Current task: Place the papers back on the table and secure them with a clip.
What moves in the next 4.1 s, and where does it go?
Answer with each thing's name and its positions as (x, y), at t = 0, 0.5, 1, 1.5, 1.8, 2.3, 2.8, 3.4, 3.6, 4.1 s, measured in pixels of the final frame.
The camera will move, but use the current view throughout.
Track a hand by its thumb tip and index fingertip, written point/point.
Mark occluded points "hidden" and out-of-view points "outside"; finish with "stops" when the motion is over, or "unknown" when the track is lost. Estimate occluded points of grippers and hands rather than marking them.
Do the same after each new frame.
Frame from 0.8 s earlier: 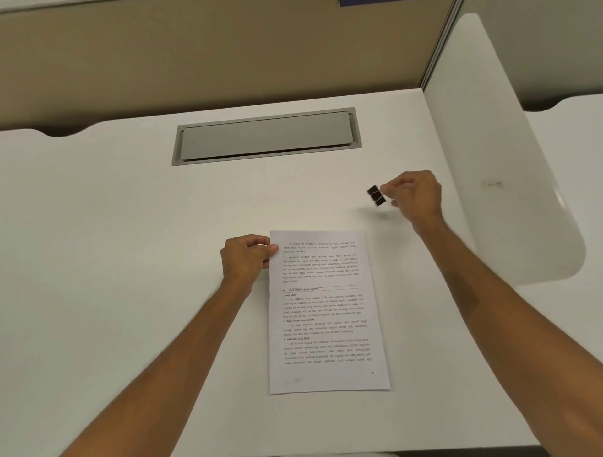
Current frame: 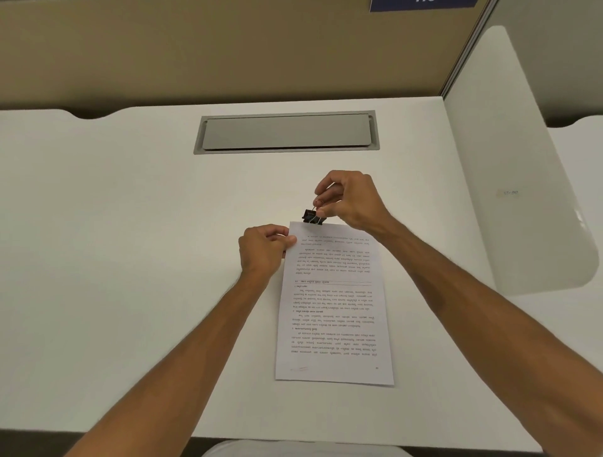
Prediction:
stack of printed white papers: (334, 298) (335, 299) (335, 300) (332, 297) (329, 285) (342, 260) (405, 223) (418, 210) stops
black binder clip: (312, 218) (308, 222) (302, 229) (300, 227) (283, 211) (287, 184) (362, 154) (385, 152) stops
left hand: (294, 239)/(288, 237) (298, 239)/(291, 240) (295, 240)/(289, 241) (292, 240)/(286, 238) (277, 228)/(271, 223) (280, 225)/(281, 226) (350, 235)/(348, 228) (375, 221)/(371, 215) (375, 221)/(371, 217) (370, 199)/(362, 195)
right hand: (321, 217)/(321, 198) (316, 220)/(314, 202) (307, 227)/(303, 207) (344, 212)/(368, 179) (372, 272)/(370, 260) (392, 281)/(386, 272) (451, 245)/(449, 241) (472, 228)/(472, 223) (470, 231)/(470, 225) (452, 226)/(456, 215)

